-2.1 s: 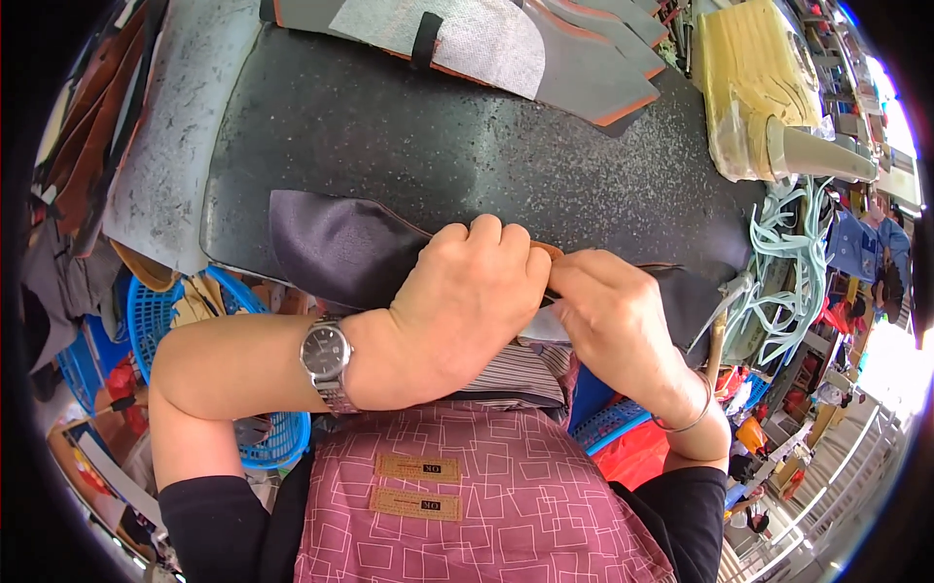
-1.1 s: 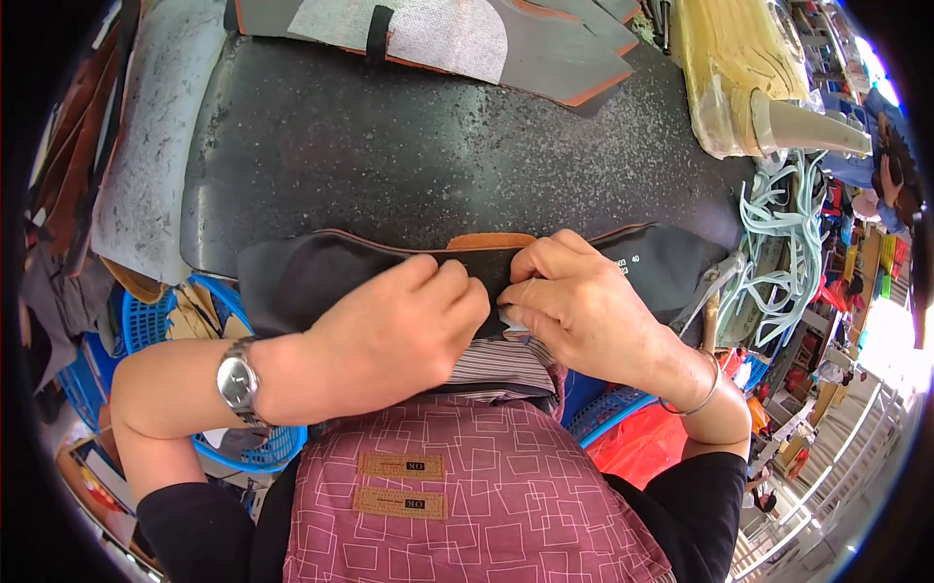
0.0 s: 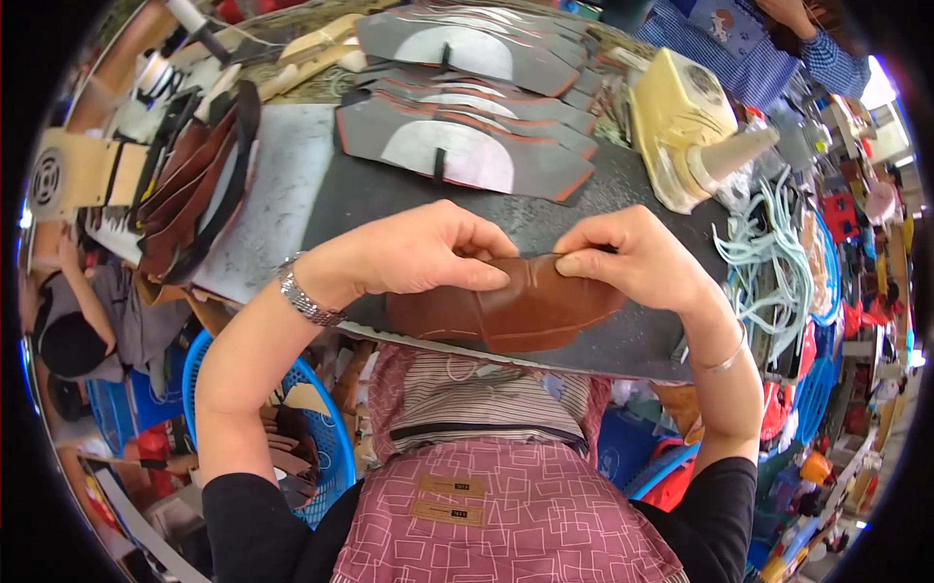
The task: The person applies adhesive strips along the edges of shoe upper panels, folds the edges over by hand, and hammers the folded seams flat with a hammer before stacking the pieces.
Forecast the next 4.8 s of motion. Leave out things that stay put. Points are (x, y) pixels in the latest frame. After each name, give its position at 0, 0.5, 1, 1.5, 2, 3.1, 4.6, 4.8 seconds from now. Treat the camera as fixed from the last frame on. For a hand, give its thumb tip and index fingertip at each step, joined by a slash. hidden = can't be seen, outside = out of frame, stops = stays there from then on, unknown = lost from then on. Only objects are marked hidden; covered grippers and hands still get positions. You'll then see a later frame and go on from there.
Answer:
brown leather shoe upper with black lining: (504, 303) (230, 176) (226, 186) stops
bundle of grey shoe uppers: (467, 51) (467, 51) (467, 51) (481, 51) (490, 59) outside (137, 10) hidden
fanned stack of grey shoe uppers: (474, 109) (474, 109) (474, 109) (474, 109) (474, 109) (474, 109) (465, 78) (467, 62)
left hand: (496, 290)/(515, 278) (159, 159)/(165, 151) (519, 184)/(525, 150) (520, 39)/(511, 22) (588, 47)/(566, 20) outside (438, 228)/(493, 256) (585, 126)/(574, 102)
right hand: (563, 267)/(560, 257) (544, 189)/(540, 161) (538, 133)/(542, 141) (529, 151)/(537, 147) (522, 159)/(535, 150) (517, 129)/(527, 120) (500, 14)/(517, 3) outside

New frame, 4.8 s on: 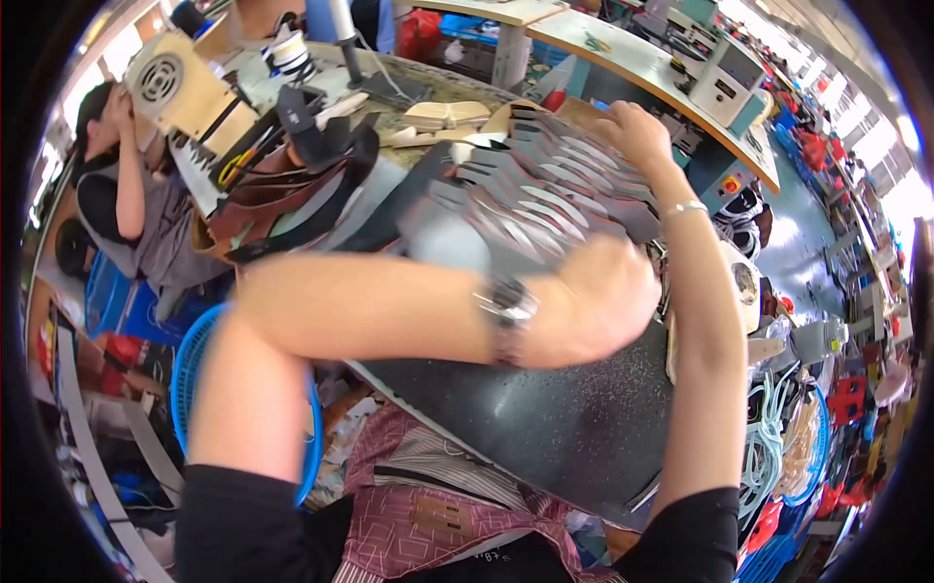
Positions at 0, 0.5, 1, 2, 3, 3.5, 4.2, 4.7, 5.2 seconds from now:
brown leather shoe upper with black lining: (397, 204) (359, 235) (314, 222) hidden hidden hidden hidden hidden hidden
grey-backed shoe upper with black lining: (445, 248) (466, 299) (476, 410) (542, 460) (531, 449) (521, 448) (518, 468) (511, 472) (584, 476)
fanned stack of grey shoe uppers: (555, 197) (518, 300) stops
metal hammer with wooden handle: (679, 475) (679, 475) (679, 475) (599, 503) (605, 494) (602, 496) (573, 499) (536, 506) (630, 490)
left hand: (623, 310)/(623, 287) (348, 262)/(341, 256) (466, 521)/(477, 514) (570, 465)/(581, 451) (546, 465)/(560, 456) (549, 467)/(553, 462) (514, 471)/(531, 463) (486, 466)/(512, 459) (561, 472)/(576, 465)
right hand: (599, 122)/(611, 118) (501, 343)/(480, 315) (528, 454)/(536, 423) (591, 513)/(609, 486) (605, 500)/(616, 480) (605, 487)/(614, 475) (575, 501)/(586, 487) (551, 502)/(563, 498) (614, 495)/(627, 482)

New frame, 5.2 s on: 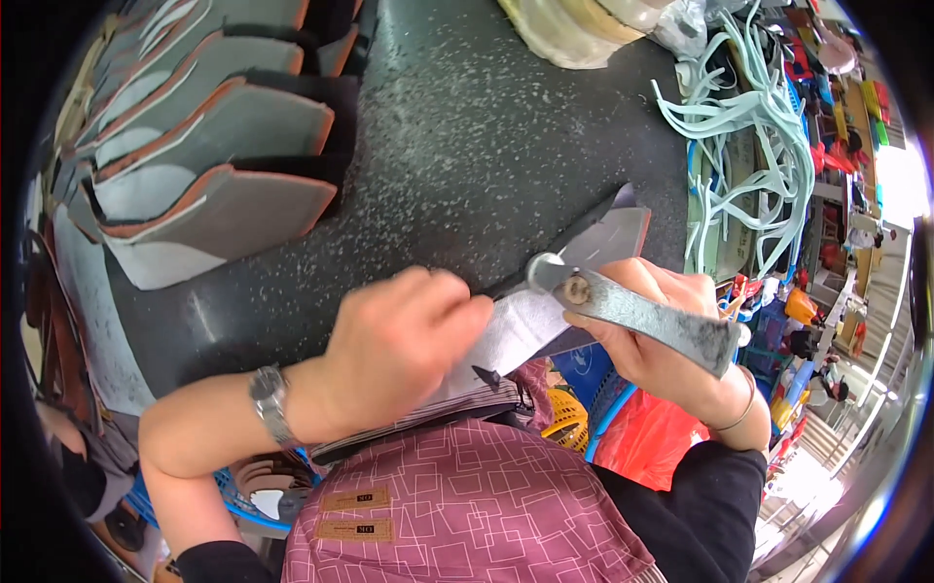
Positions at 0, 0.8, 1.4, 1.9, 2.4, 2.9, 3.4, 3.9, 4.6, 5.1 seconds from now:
grey-backed shoe upper with black lining: (504, 332) (499, 350) (511, 345) (539, 297) (554, 276) (538, 299) (516, 305) (515, 315) (500, 320) (505, 317)
metal hammer with wooden handle: (606, 299) (540, 358) (465, 420) (511, 383) (499, 353) (461, 400) (444, 395) (408, 428) (389, 431) (463, 413)
left hand: (468, 334)/(482, 310) (439, 370)/(426, 369) (405, 383)/(403, 383) (423, 371)/(422, 354) (419, 356)/(411, 341) (374, 393)/(367, 364) (372, 384)/(366, 368) (354, 398)/(351, 376) (365, 402)/(361, 379) (354, 403)/(342, 388)
right hand: (583, 321)/(592, 296) (527, 367)/(540, 342) (499, 405)/(502, 384) (521, 386)/(524, 359) (505, 357)/(524, 342) (490, 385)/(500, 376) (469, 393)/(476, 376) (460, 415)/(452, 390) (448, 415)/(436, 390) (498, 395)/(488, 373)

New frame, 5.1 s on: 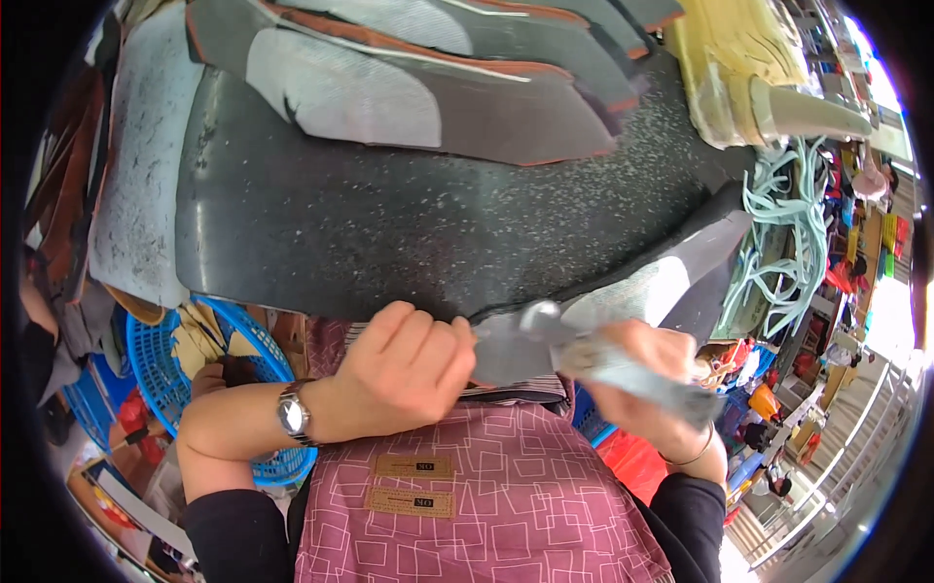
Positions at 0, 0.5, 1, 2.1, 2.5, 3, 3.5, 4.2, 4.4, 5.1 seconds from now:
grey-backed shoe upper with black lining: (620, 303) (591, 270) (470, 267) (478, 369) (478, 369) (478, 369) (478, 369) (478, 369) (478, 369) (466, 395)
metal hammer with wooden handle: (606, 364) (704, 285) (711, 280) stops
pale blue adhesive strip: hidden hidden hidden hidden hidden (829, 256) (910, 274) (878, 278) (859, 271) (727, 339)
pale blue adhesive strip: hidden hidden (764, 278) (785, 310) (756, 258) (743, 288) (743, 288) hidden hidden hidden
tangled bunch of pale blue strips: (785, 233) (785, 233) (785, 233) (785, 233) (785, 233) (798, 237) (806, 229) (781, 233) stops
left hand: (455, 350)/(453, 330) (590, 331)/(634, 296) (472, 358)/(511, 334) (771, 193)/(771, 207) (762, 208)/(747, 171) (819, 241)/(825, 157) (791, 185)/(780, 177) (834, 275)/(823, 248) (582, 406)/(624, 351) (451, 409)/(470, 395)
right hand: (595, 368)/(605, 343) (694, 296)/(712, 276) (789, 268)/(786, 263) (820, 346)/(825, 337) (779, 254)/(779, 250) (851, 219)/(838, 219) unknown

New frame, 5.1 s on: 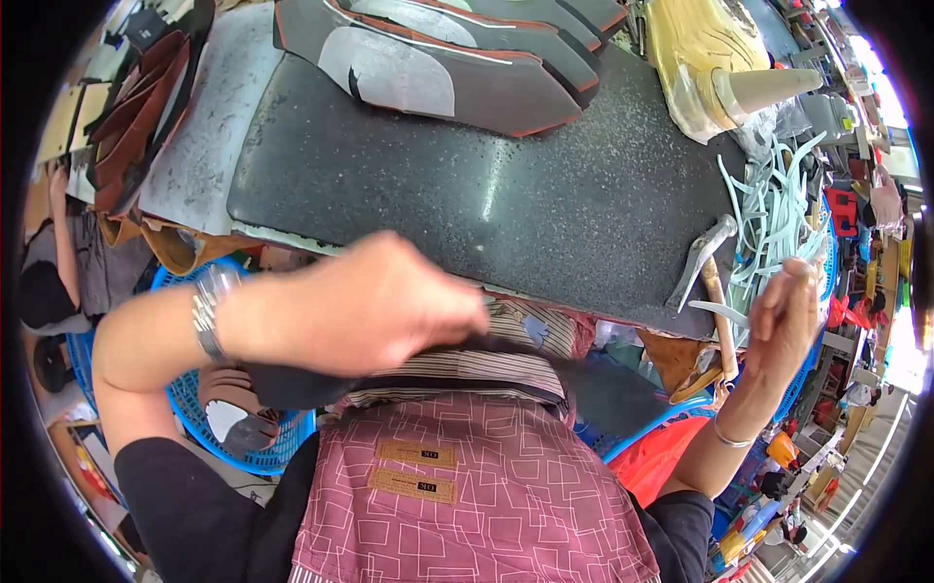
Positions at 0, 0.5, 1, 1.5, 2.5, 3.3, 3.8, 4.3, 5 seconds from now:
grey-backed shoe upper with black lining: (467, 354) (498, 244) (524, 248) (527, 255) (509, 265) (453, 277) (450, 277) (449, 239) (475, 301)
pale blue adhesive strip: (727, 312) (671, 305) (442, 269) (440, 257) (493, 253) (464, 265) (464, 267) (521, 246) hidden
left hand: (447, 335)/(467, 323) (451, 336)/(437, 265) (415, 318)/(425, 283) (406, 303)/(422, 280) (461, 307)/(489, 273) (505, 310)/(532, 283) (535, 311)/(562, 275) (508, 211)/(522, 148) (522, 296)/(556, 260)
right hand: (806, 275)/(785, 258) (660, 329)/(681, 310) (457, 275)/(459, 271) (452, 264)/(458, 261) (555, 280)/(565, 260) (582, 262)/(593, 245) (588, 247)/(606, 230) (555, 303)/(550, 267) (583, 306)/(579, 272)

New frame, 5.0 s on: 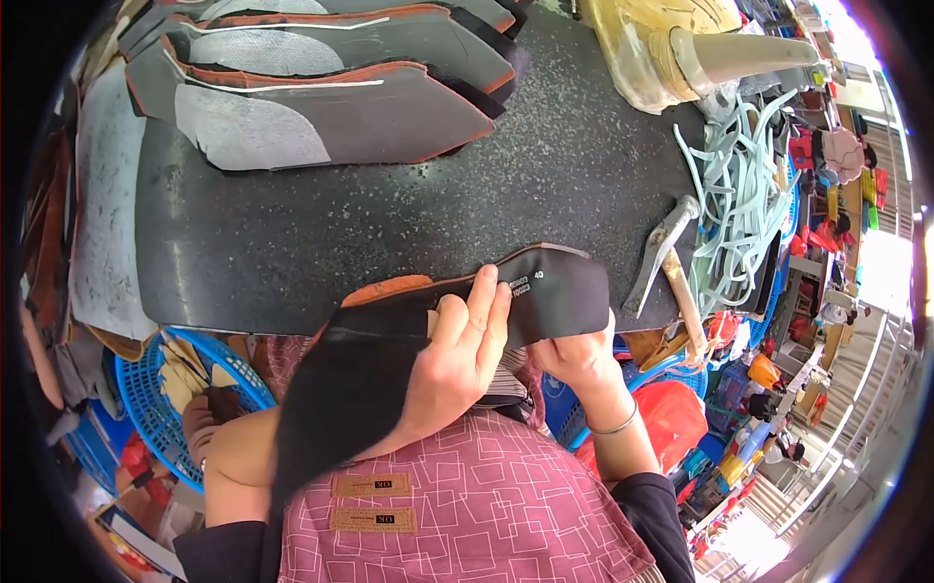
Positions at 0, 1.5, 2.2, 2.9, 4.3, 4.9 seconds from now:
grey-backed shoe upper with black lining: (416, 328) (369, 308) (366, 322) (377, 338) (357, 297) (386, 276)
left hand: (460, 332)/(489, 287) (302, 378)/(320, 343) (234, 320)/(177, 256) (237, 319)/(241, 299) (234, 360)/(234, 328) (339, 339)/(361, 290)
right hand: (530, 321)/(519, 291) (422, 357)/(389, 310) (329, 376)/(304, 323) (308, 369)/(283, 336) (348, 351)/(313, 331) (424, 286)/(423, 271)

